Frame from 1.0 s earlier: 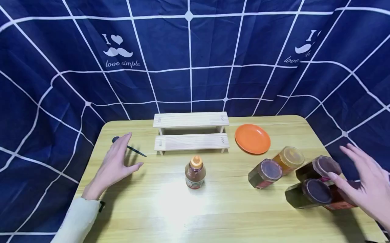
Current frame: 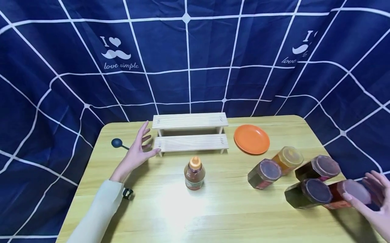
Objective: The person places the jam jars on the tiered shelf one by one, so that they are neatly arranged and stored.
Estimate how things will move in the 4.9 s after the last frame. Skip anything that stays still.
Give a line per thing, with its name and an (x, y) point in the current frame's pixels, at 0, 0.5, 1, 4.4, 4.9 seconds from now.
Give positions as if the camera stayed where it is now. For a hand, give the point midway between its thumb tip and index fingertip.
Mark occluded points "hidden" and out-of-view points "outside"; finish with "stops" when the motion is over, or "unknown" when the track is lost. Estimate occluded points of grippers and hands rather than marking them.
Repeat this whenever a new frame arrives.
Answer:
red jam jar with orange label: (346, 194) (346, 194) (347, 194) hidden (319, 107)
left hand: (158, 134) (167, 136) stops
right hand: (372, 184) (361, 193) (355, 195) unknown

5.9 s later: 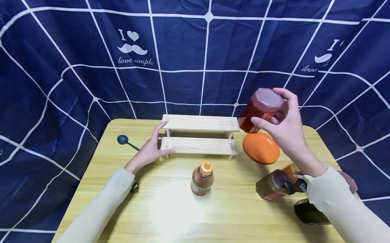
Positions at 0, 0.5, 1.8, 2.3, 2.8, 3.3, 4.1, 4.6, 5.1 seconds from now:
red jam jar with orange label: (260, 111) (232, 107) (196, 111) stops
right hand: (270, 104) (241, 100) (202, 106) (199, 106) (200, 106) (201, 107) (226, 107) (262, 113) (307, 130)

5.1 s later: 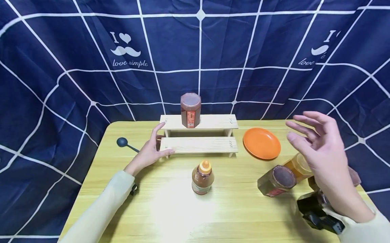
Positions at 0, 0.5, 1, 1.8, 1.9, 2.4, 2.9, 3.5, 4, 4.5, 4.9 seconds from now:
dark jam jar with purple label: (317, 204) (317, 204) (317, 204) (317, 204) (329, 207) (328, 208) (328, 209) (336, 209) (360, 201) (361, 185) (361, 169)
right hand: (304, 125) (347, 158) (361, 187) (342, 203) (336, 203) (334, 205) (336, 206) (349, 207) (368, 196) (363, 181) (363, 163)

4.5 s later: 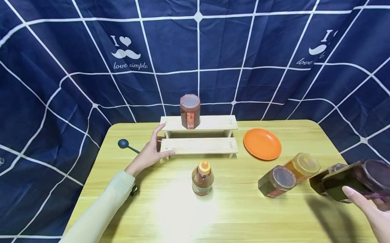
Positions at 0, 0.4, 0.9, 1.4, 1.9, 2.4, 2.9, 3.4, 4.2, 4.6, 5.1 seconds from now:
dark jam jar with purple label: (358, 181) (357, 164) (344, 139) (325, 120) (294, 109) (264, 102) (243, 102) (228, 106) (219, 110) stops
right hand: (365, 180) (363, 161) (362, 137) (341, 116) (309, 104) (274, 95) (251, 94) (235, 99) (226, 106) (226, 107) (228, 103)

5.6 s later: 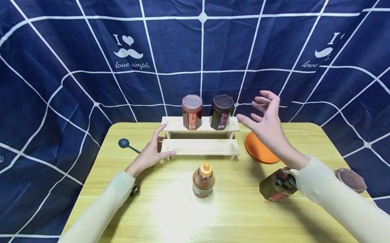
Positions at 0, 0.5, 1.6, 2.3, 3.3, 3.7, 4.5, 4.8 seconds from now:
brown jam jar with pink label: (278, 186) (278, 186) (278, 186) (278, 186) (278, 186) (278, 186) (268, 174) (258, 164)
right hand: (256, 102) (286, 115) (312, 172) (294, 186) (286, 184) (286, 185) (275, 172) (265, 163)

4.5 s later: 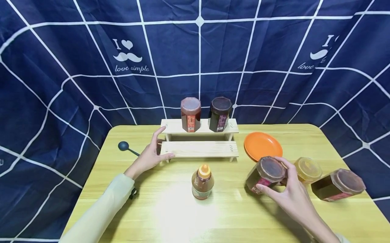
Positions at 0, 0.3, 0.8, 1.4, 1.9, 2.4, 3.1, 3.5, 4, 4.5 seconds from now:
brown jam jar with pink label: (266, 175) (256, 165) (241, 153) (222, 144) (203, 139) (186, 140) (180, 140) stops
right hand: (273, 173) (263, 164) (249, 152) (228, 142) (207, 137) (190, 137) (184, 138) (183, 139) (186, 138) (203, 139)

